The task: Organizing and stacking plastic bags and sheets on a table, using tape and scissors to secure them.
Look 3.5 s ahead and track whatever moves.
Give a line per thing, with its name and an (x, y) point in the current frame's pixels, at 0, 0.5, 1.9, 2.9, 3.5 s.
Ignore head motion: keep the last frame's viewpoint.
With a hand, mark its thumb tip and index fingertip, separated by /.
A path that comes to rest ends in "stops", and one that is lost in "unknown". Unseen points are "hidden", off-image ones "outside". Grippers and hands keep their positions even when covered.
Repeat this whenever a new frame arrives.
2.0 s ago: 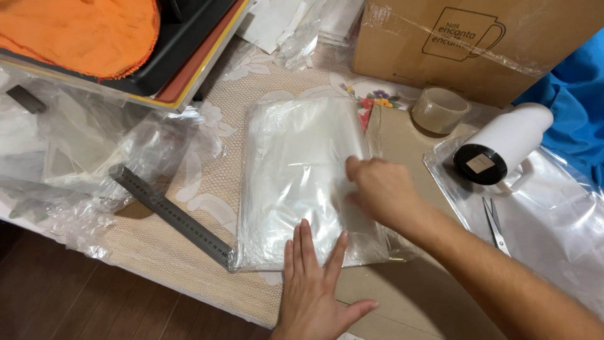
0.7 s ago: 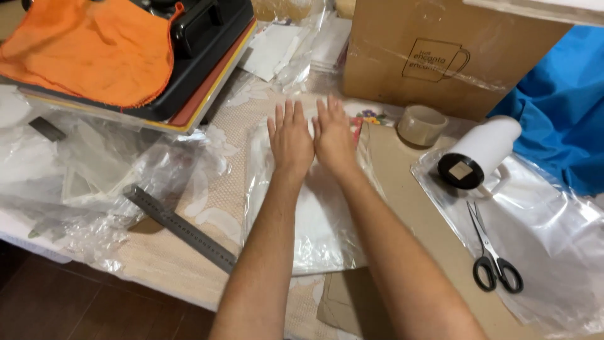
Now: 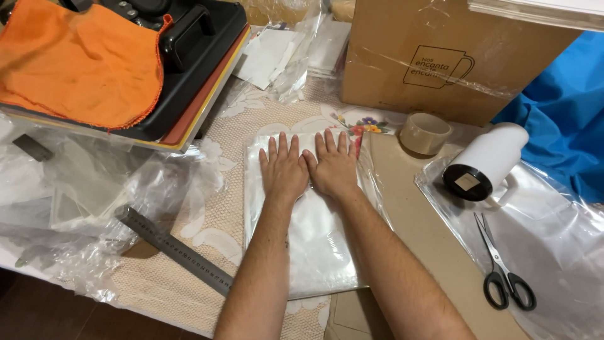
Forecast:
thick pack of large clear plastic bags: (310, 217) (310, 217) (287, 106) (284, 89) (284, 89)
white travel mug with black lid: (487, 161) (487, 161) (487, 161) (487, 161) (520, 136)
left hand: (302, 155)/(295, 137) (306, 151)/(281, 138) (261, 100)/(256, 85) (305, 131)/(306, 95) (398, 216)/(403, 188)
right hand: (302, 151)/(318, 136) (322, 151)/(342, 135) (316, 112)/(325, 104) (412, 176)/(386, 142) (509, 160)/(542, 103)

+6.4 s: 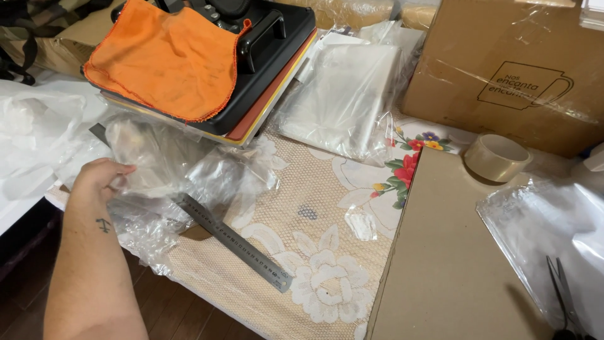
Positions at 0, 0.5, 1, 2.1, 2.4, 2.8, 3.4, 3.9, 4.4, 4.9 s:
stack of small clear plastic bags: (151, 156) (149, 170) (169, 170) (430, 233) (448, 253) stops
small crumpled clear plastic bag: (231, 172) (231, 172) (231, 172) (231, 172) (231, 172) (231, 172) (231, 172) (254, 174) (309, 199) (373, 210)
left hand: (137, 169)/(111, 164) (135, 179)/(115, 167) (171, 171)/(135, 170) (401, 233)/(388, 205) (430, 241)/(404, 200) (420, 242)/(413, 215) (281, 204)/(249, 166) (231, 180)/(240, 157) (294, 208)/(292, 180) (341, 221)/(343, 197)

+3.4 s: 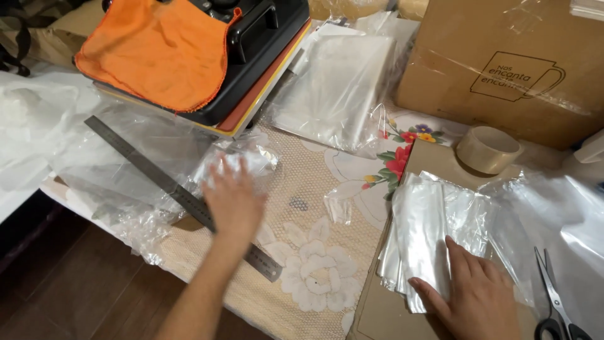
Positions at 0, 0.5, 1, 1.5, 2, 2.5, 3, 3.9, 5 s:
small crumpled clear plastic bag: (241, 162) (248, 166) (299, 190) (361, 201) (354, 193) (356, 170) (333, 175) stops
bunch of large shiny plastic sheets: (557, 236) (557, 236) (557, 236) (557, 236) (557, 236) (557, 236) outside outside outside
left hand: (273, 195)/(241, 158) (224, 172)/(233, 148) (284, 198)/(283, 171) (330, 211)/(333, 188) (327, 219)/(318, 183) (381, 230)/(390, 183) (448, 222)/(468, 199) (508, 279)/(540, 266) (500, 288)/(503, 259)
right hand: (416, 283)/(451, 239) (427, 272)/(462, 232) (433, 254)/(455, 241) (376, 205)/(383, 182) (375, 187)/(373, 183) (438, 174)/(435, 164) outside outside outside

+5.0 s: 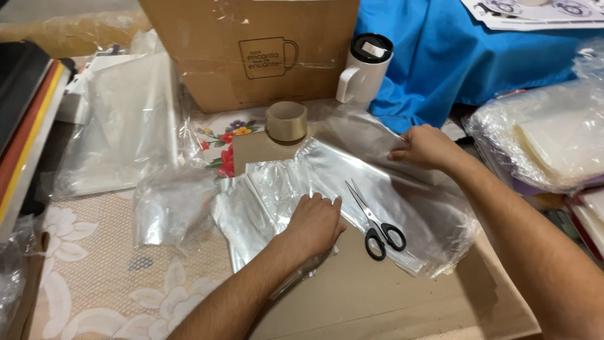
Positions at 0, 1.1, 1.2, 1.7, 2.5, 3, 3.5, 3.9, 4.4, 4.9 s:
bunch of large shiny plastic sheets: (392, 189) (380, 219) (380, 230) (380, 233) (262, 221) (268, 245) (267, 246) (271, 244) (274, 247) (284, 255)
single large clear plastic sheet: hidden hidden hidden hidden hidden hidden hidden (383, 226) (397, 238) hidden
left hand: (342, 224)/(337, 200) (347, 193)/(341, 182) (342, 197)/(338, 188) (349, 213)/(337, 207) (176, 167)/(183, 158) (200, 224)/(200, 199) (231, 241)/(228, 214) (231, 242)/(227, 214) (232, 249)/(232, 219) (244, 255)/(254, 237)
right hand: (387, 159)/(394, 153) (422, 179)/(415, 176) (414, 186)/(414, 186) (412, 200)/(411, 199) (329, 119)/(336, 120) (334, 211)/(317, 220) (278, 335)/(267, 314) (483, 222)/(475, 215) (432, 205)/(425, 194) (338, 200)/(318, 204)

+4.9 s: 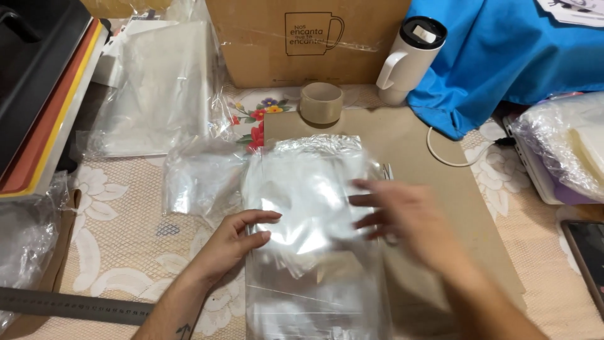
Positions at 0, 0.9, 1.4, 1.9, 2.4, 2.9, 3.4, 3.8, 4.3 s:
stack of small clear plastic bags: (297, 199) (297, 199) (297, 199) (297, 199) (297, 199) (297, 199) (301, 199) (305, 181) (305, 181)
bunch of large shiny plastic sheets: (313, 236) (317, 240) (115, 76) (153, 96) stops
black-handled scissors: (391, 203) (391, 203) (391, 203) (391, 203) (408, 200) (456, 185) stops
thin bunch of small shiny plastic bags: hidden hidden hidden hidden hidden hidden (281, 202) (320, 184) (345, 195)
left hand: (269, 233)/(279, 216) (276, 233)/(277, 199) (60, 53)/outside (97, 68)/(102, 34) (188, 128)/(163, 79) (280, 266)/(268, 206) (308, 243)/(270, 191) (297, 201)/(270, 161) (323, 225)/(338, 196)
right hand: (376, 186)/(350, 189) (371, 227)/(378, 198) (383, 194)/(390, 166) (374, 209)/(388, 176) (403, 212)/(397, 185) (374, 210)/(373, 175) (298, 218)/(305, 186) (331, 181)/(323, 172) (365, 187)/(302, 197)

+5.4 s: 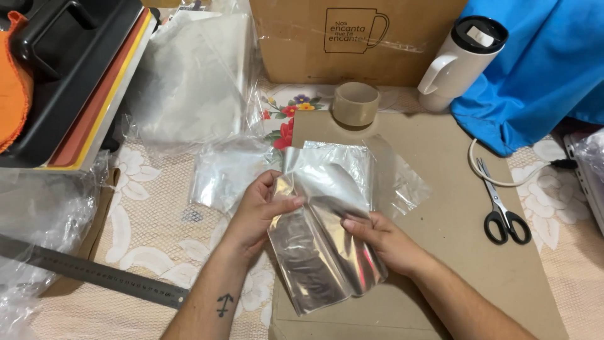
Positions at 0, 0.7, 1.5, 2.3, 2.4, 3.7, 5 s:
thin bunch of small shiny plastic bags: (323, 236) (344, 229) (365, 235) (429, 227) (431, 226) (427, 243) (427, 243)
single small clear plastic bag: (396, 179) (396, 179) (396, 179) hidden hidden (392, 148) (410, 158)
thin bunch of small shiny plastic bags: hidden hidden hidden hidden hidden (316, 197) (322, 173)
left hand: (307, 201)/(294, 180) (301, 190)/(290, 182) (311, 207)/(308, 181) (330, 236)/(326, 194) (330, 234)/(323, 192) (295, 193)/(299, 186) (287, 184)/(285, 162)
right hand: (343, 226)/(333, 232) (360, 218)/(347, 216) (382, 227)/(376, 242) (450, 214)/(441, 218) (448, 216)/(438, 223) (426, 171)/(423, 168) (421, 173)/(418, 169)

